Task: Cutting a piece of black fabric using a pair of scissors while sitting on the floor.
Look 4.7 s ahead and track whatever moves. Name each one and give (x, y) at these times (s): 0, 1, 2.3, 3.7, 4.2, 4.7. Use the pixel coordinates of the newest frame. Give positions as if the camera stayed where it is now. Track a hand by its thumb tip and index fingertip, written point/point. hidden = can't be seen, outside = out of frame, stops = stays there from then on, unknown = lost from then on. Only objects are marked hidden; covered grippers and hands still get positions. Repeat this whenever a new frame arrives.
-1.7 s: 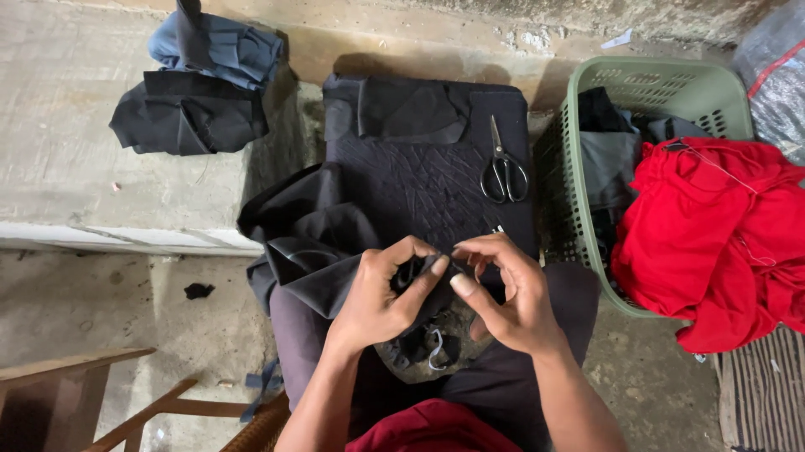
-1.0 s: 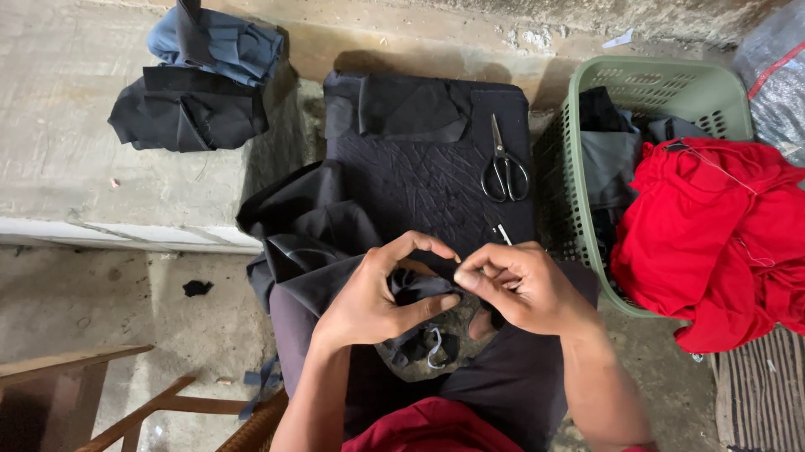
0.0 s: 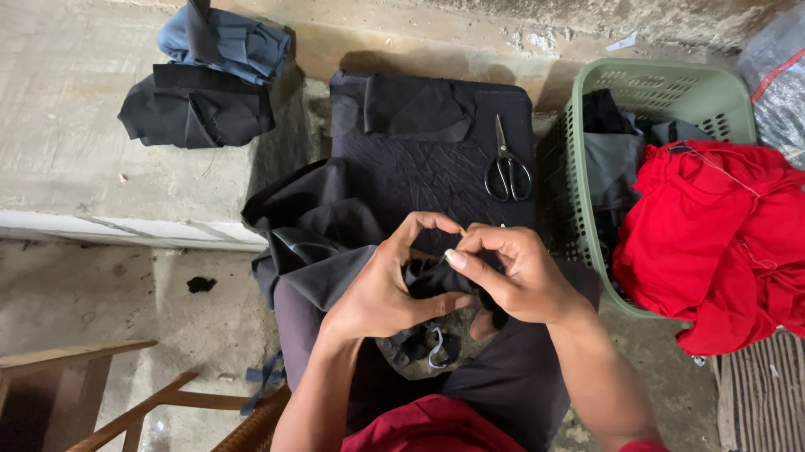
large black fabric piece: (330, 246) (328, 247) (323, 248) (318, 240) (366, 220) (366, 155)
black-handled scissors: (504, 159) (504, 159) (504, 159) (503, 155) (502, 150) (572, 98)
left hand: (458, 293)/(455, 225) (460, 280)/(454, 219) (461, 246)/(462, 226) (417, 205)/(427, 228) (425, 130)/(406, 161) (451, 83)/(401, 109)
right hand: (451, 257)/(458, 277) (464, 267)/(466, 281) (478, 238)/(471, 254) (498, 182)/(516, 163) (498, 172)/(519, 151) (539, 128)/(548, 101)

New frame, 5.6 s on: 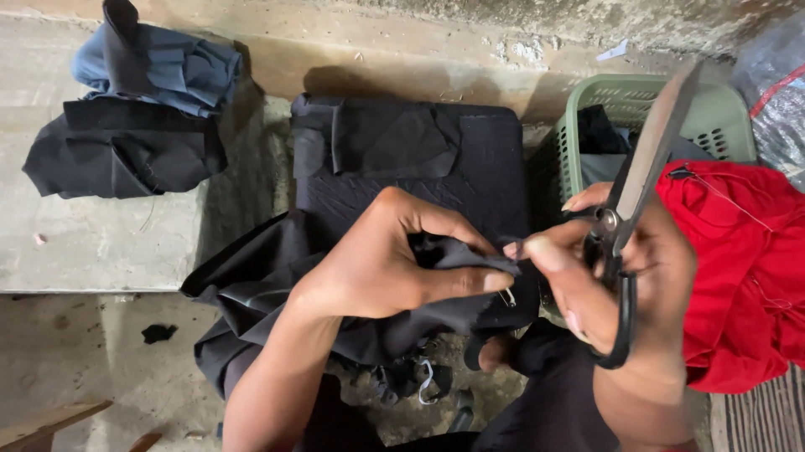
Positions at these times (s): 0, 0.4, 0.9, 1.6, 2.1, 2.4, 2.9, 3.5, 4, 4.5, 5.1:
large black fabric piece: (358, 329) (270, 271) (262, 279) (266, 279) (267, 277) (265, 277) (262, 277) stops
black-handled scissors: (616, 220) (621, 303) (572, 325) (572, 322) (572, 320) (571, 321) (577, 321) (572, 324) (570, 323) (574, 323) (577, 322)
left hand: (504, 287)/(510, 264) (478, 278)/(486, 190) (484, 273)/(475, 170) (494, 281)/(488, 179) (493, 280)/(489, 176) (494, 280)/(491, 177) (495, 280)/(492, 176) (478, 279)/(497, 178) (470, 276)/(492, 183) stops
right hand: (545, 246)/(573, 211) (635, 358)/(541, 270) (565, 362)/(508, 290) (546, 360)/(519, 299) (562, 352)/(526, 298) (556, 355)/(526, 300) (560, 330)/(535, 308) (563, 363)/(520, 305) (562, 360)/(518, 308) (559, 354)/(523, 307) (559, 350)/(530, 305)

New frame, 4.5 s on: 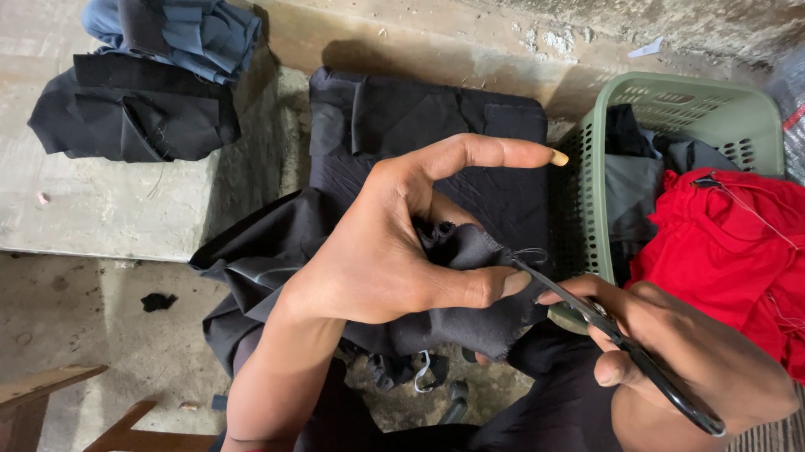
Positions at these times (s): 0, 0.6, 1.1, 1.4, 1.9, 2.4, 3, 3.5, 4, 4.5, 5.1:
large black fabric piece: (287, 255) (285, 255) (286, 256) (285, 256) (285, 256) (283, 257) (288, 255) (286, 260) (380, 290) (330, 252) (312, 260)
black-handled scissors: (606, 326) (606, 325) (605, 325) (605, 324) (601, 323) (603, 327) (613, 321) (610, 224) (644, 200) (660, 215) (613, 245)
left hand: (515, 271)/(546, 170) (521, 271)/(548, 167) (527, 277)/(553, 169) (525, 275)/(550, 168) (527, 279)/(550, 168) (525, 279)/(550, 168) (531, 277)/(547, 167) (525, 249)/(545, 159) (471, 206)/(470, 220) (512, 223)/(474, 205) (519, 256)/(448, 237)
right hand: (584, 357)/(543, 305) (579, 351)/(550, 304) (624, 344)/(553, 308) (617, 347)/(558, 304) (608, 335)/(555, 307) (630, 406)/(540, 318) (631, 399)/(547, 316) (524, 268)/(541, 208) (547, 239)/(567, 244) (548, 248)/(571, 199) (582, 295)/(532, 218)

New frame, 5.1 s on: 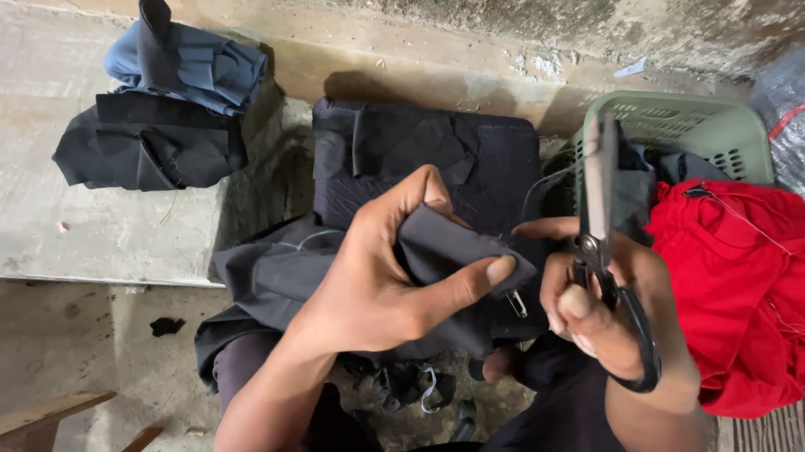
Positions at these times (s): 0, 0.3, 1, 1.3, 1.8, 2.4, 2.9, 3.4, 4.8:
large black fabric piece: (321, 274) (360, 306) (354, 314) (357, 327) (424, 264) (433, 266) stops
black-handled scissors: (596, 254) (569, 246) (555, 295) (562, 325) (571, 342) (583, 348) stops
left hand: (505, 264)/(441, 250) (424, 231)/(347, 203) (455, 242)/(391, 205) (468, 271)/(402, 222) (497, 295)/(421, 240) (515, 304)/(424, 247) stops
right hand: (567, 300)/(523, 232) (582, 293)/(504, 216) (538, 324)/(482, 258) (569, 372)/(486, 278) (585, 389)/(488, 312) (567, 394)/(528, 311) (594, 398)/(535, 320) (567, 364)/(544, 332) (596, 389)/(559, 351)

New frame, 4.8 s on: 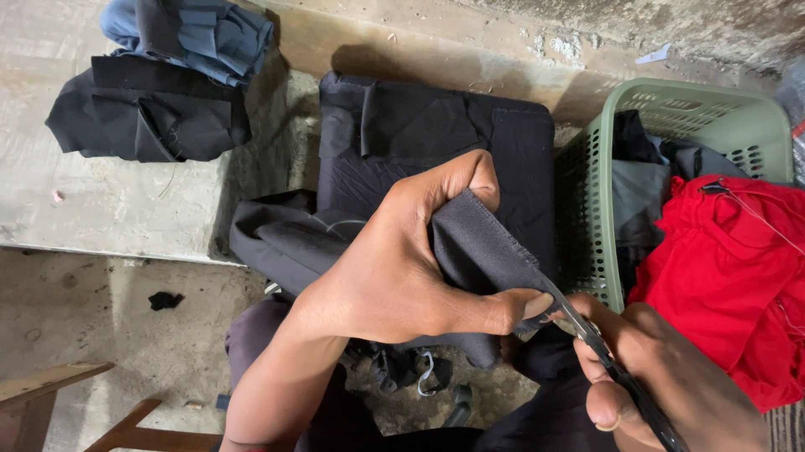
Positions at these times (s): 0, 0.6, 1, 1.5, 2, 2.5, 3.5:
large black fabric piece: (460, 256) (463, 256) (464, 256) (460, 252) (466, 256) (478, 259) (482, 262)
black-handled scissors: (596, 342) (597, 341) (597, 344) (591, 342) (584, 331) stops
left hand: (545, 298)/(450, 227) (546, 302)/(454, 229) (547, 298)/(456, 228) (547, 298)/(449, 223) (547, 300)/(455, 231) (553, 306)/(476, 234) (551, 310)/(479, 236)
right hand: (603, 384)/(567, 344) (585, 379)/(576, 300) (580, 389)/(561, 311) (562, 375)/(551, 315) (594, 422)/(577, 358) (582, 416)/(540, 335) (563, 390)/(547, 335)

